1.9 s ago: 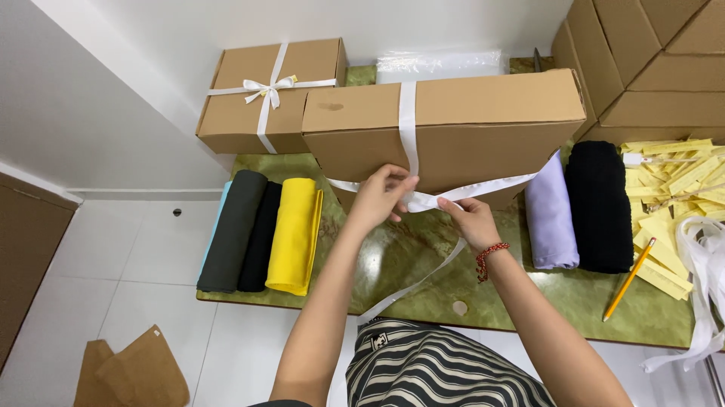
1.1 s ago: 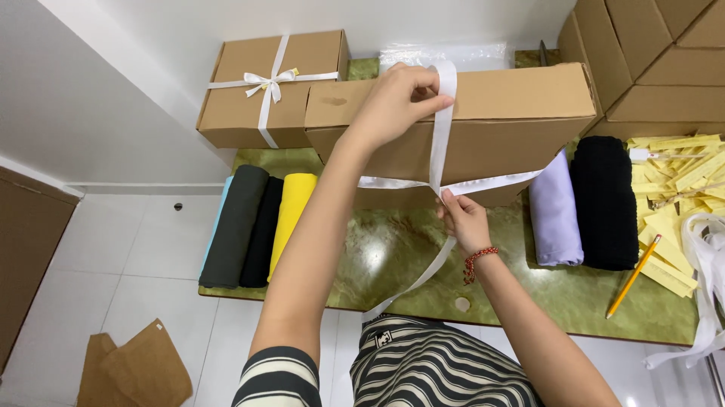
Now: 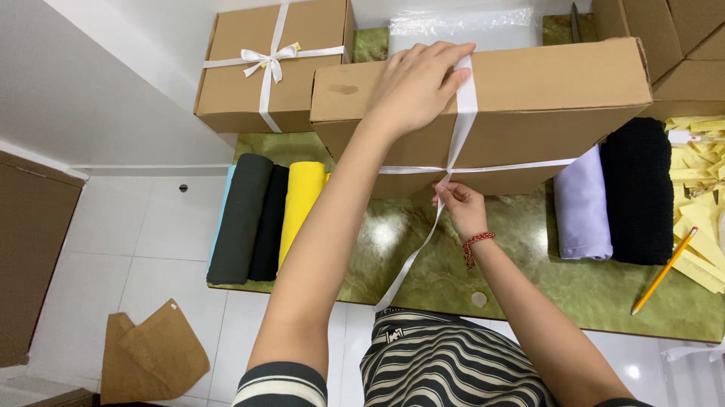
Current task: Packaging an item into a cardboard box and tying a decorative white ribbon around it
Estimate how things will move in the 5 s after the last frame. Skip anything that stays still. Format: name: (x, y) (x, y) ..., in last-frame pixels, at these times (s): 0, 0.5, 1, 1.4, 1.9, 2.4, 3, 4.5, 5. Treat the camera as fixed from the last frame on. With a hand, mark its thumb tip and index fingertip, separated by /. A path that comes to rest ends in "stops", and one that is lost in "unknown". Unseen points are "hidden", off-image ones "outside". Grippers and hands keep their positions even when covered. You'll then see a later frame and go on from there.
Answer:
brown cardboard box: (476, 119) (475, 122) (472, 111) (476, 86) (491, 157) (473, 237) (463, 203) (450, 159) (451, 159)
white satin ribbon: (450, 171) (449, 172) (444, 159) (442, 118) (405, 175) (391, 225) (437, 145) (456, 156) (455, 165)
left hand: (471, 73)/(471, 47) (480, 138)/(466, 61) (471, 111)/(459, 32) (463, 44)/(423, 15) (400, 130)/(421, 25) (395, 231)/(424, 121) (452, 238)/(453, 182) (430, 193)/(422, 169) (350, 170)/(360, 181)
right hand: (438, 186)/(435, 188) (436, 194)/(431, 196) (434, 202)/(430, 213) (454, 194)/(450, 189) (479, 178)/(482, 167) (525, 86)/(506, 77) outside/(488, 0) (541, 206)/(528, 201) (548, 142)/(548, 156)

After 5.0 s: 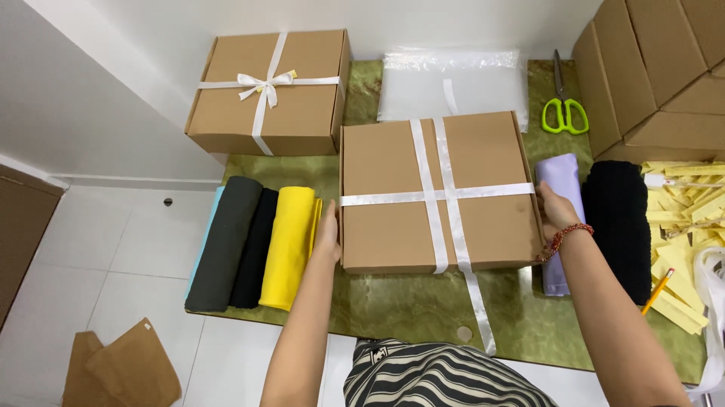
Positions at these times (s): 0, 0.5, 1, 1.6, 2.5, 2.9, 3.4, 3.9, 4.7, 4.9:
brown cardboard box: (437, 192) (437, 206) (438, 209) (436, 210) (436, 211) (437, 219) stops
white satin ribbon: (442, 194) (440, 212) (439, 210) (438, 208) (439, 209) (436, 210) (438, 215) (437, 223) stops
left hand: (338, 197)/(348, 207) (343, 209)/(343, 221) (342, 209)/(342, 219) (341, 204)/(338, 212) (413, 240)/(403, 214) (431, 247)/(412, 221) (442, 245)/(423, 229) (432, 241)/(424, 244) (429, 227)/(419, 213) (436, 204)/(440, 207)
right hand: (531, 178)/(531, 190) (526, 204)/(528, 227) (517, 203)/(522, 225) (532, 204)/(532, 222) (445, 152)/(440, 126) (436, 138)/(430, 133) (447, 136)/(438, 136) (446, 144)/(438, 145) (445, 203)/(447, 191) (442, 247)/(433, 238)

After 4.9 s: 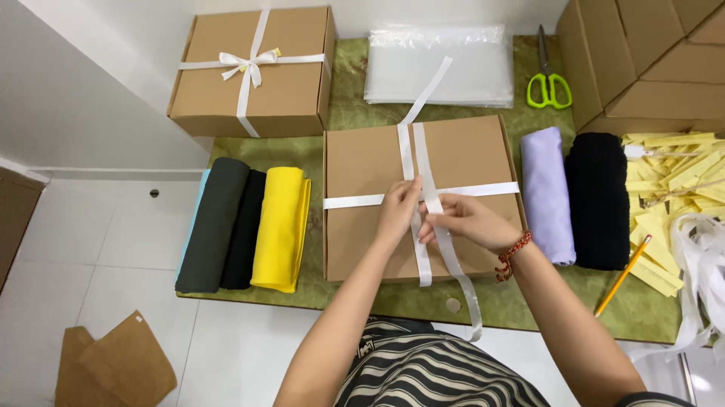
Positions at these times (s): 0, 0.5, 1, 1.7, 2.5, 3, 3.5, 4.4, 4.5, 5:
white satin ribbon: (424, 197) (432, 198) (426, 187) (421, 188) (416, 189) (424, 191) (427, 198) (431, 207) (429, 210) (421, 211)
left hand: (420, 178)/(424, 181) (433, 76)/(433, 57) (445, 158)/(441, 155) (435, 169)/(432, 163) (412, 182)/(416, 175) (427, 210)/(425, 208) (426, 208)/(424, 211) (474, 233)/(461, 256) (460, 228)/(463, 242) (398, 222)/(409, 223)
right hand: (426, 218)/(418, 211) (446, 246)/(441, 253) (455, 133)/(447, 144) (431, 155)/(434, 152) (424, 150)/(428, 149) (434, 180)/(434, 167) (438, 212)/(433, 199) (459, 254)/(444, 233) (446, 270)/(434, 249) (438, 316)/(436, 320)

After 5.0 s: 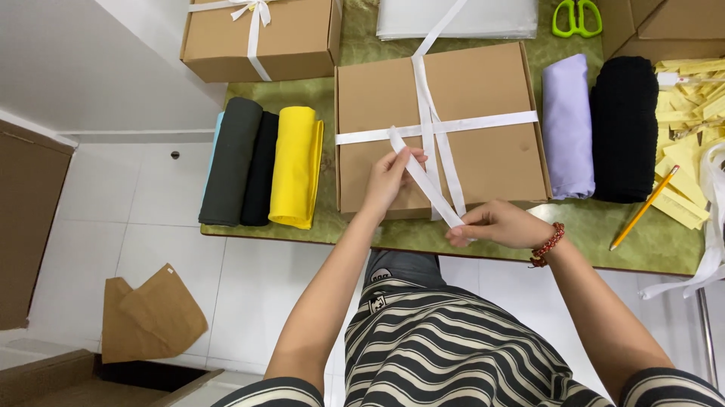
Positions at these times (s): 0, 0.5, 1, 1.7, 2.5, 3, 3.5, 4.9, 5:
white satin ribbon: (434, 133) (439, 128) (440, 129) (436, 129) (436, 132) (444, 143) (443, 146) (432, 122) (432, 120)
left hand: (410, 147)/(422, 150) (431, 154)/(438, 161) (437, 171)/(423, 150) (410, 124)/(426, 151) (433, 170)/(435, 171) (426, 148)/(420, 145) (432, 159)/(428, 158) (429, 65)/(425, 75) (424, 42)/(424, 51)
right hand: (449, 234)/(447, 241) (466, 288)/(465, 297) (474, 174)/(471, 171) (429, 132)/(424, 132) (427, 84)/(423, 80) (464, 150)/(443, 159) (457, 167)/(434, 171) (433, 39)/(435, 40) (428, 67)/(427, 68)

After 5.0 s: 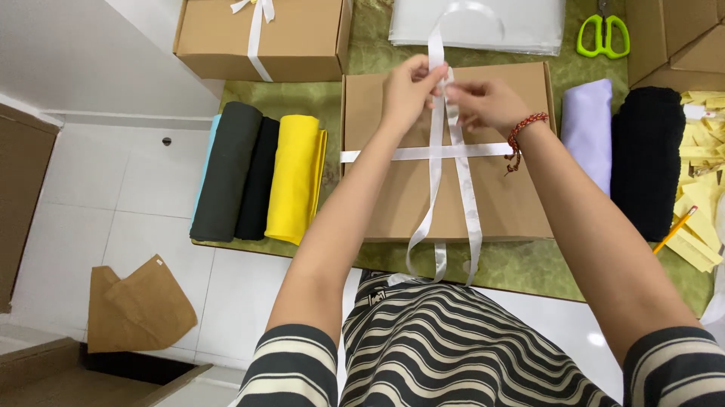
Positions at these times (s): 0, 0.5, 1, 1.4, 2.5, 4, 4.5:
white satin ribbon: (446, 150) (444, 149) (445, 150) (446, 151) (450, 149) (450, 158) (459, 159)
left hand: (446, 69)/(445, 78) (448, 107)/(434, 112) (436, 89)/(422, 82) (471, 180)/(454, 165) (463, 166)/(450, 167) (439, 163)/(456, 146) (447, 170)/(461, 149)
right hand: (447, 94)/(445, 92) (449, 46)/(447, 61) (430, 111)/(442, 126) (427, 109)/(429, 110) (436, 94)/(434, 100) (514, 147)/(509, 150) (532, 145)/(526, 144)

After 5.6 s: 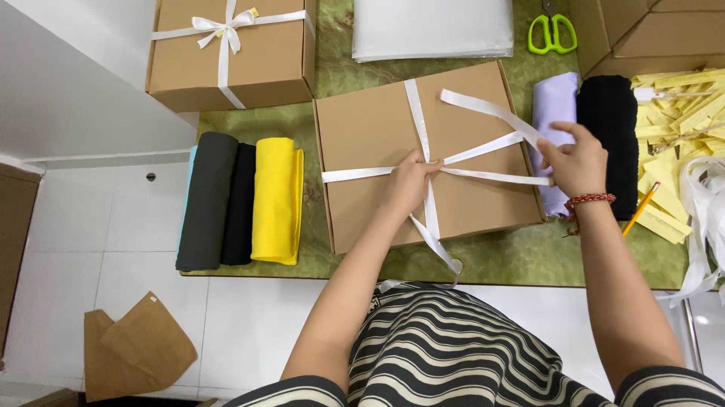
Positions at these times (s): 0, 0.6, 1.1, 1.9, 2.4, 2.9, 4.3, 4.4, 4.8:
brown cardboard box: (426, 158) (427, 157) (426, 160) (420, 186) (430, 196) (435, 207) stops
white satin ribbon: (436, 167) (436, 166) (429, 163) (421, 185) (430, 193) (433, 215) (432, 207) (432, 205) (438, 209)
left hand: (435, 165)/(439, 166) (434, 169)/(447, 166) (417, 168)/(440, 155) (392, 174)/(388, 182) (411, 149)/(411, 159) (434, 192)/(434, 201) (438, 202)/(442, 190) (437, 201)/(440, 189) (441, 207)/(431, 195)
right hand: (542, 144)/(551, 128) (457, 178)/(464, 174) (469, 178)/(469, 180) (472, 183)/(468, 201) (466, 156)/(467, 184) (453, 193)/(450, 211) (440, 208)/(429, 200) (444, 207)/(440, 198) (455, 202)/(460, 183)

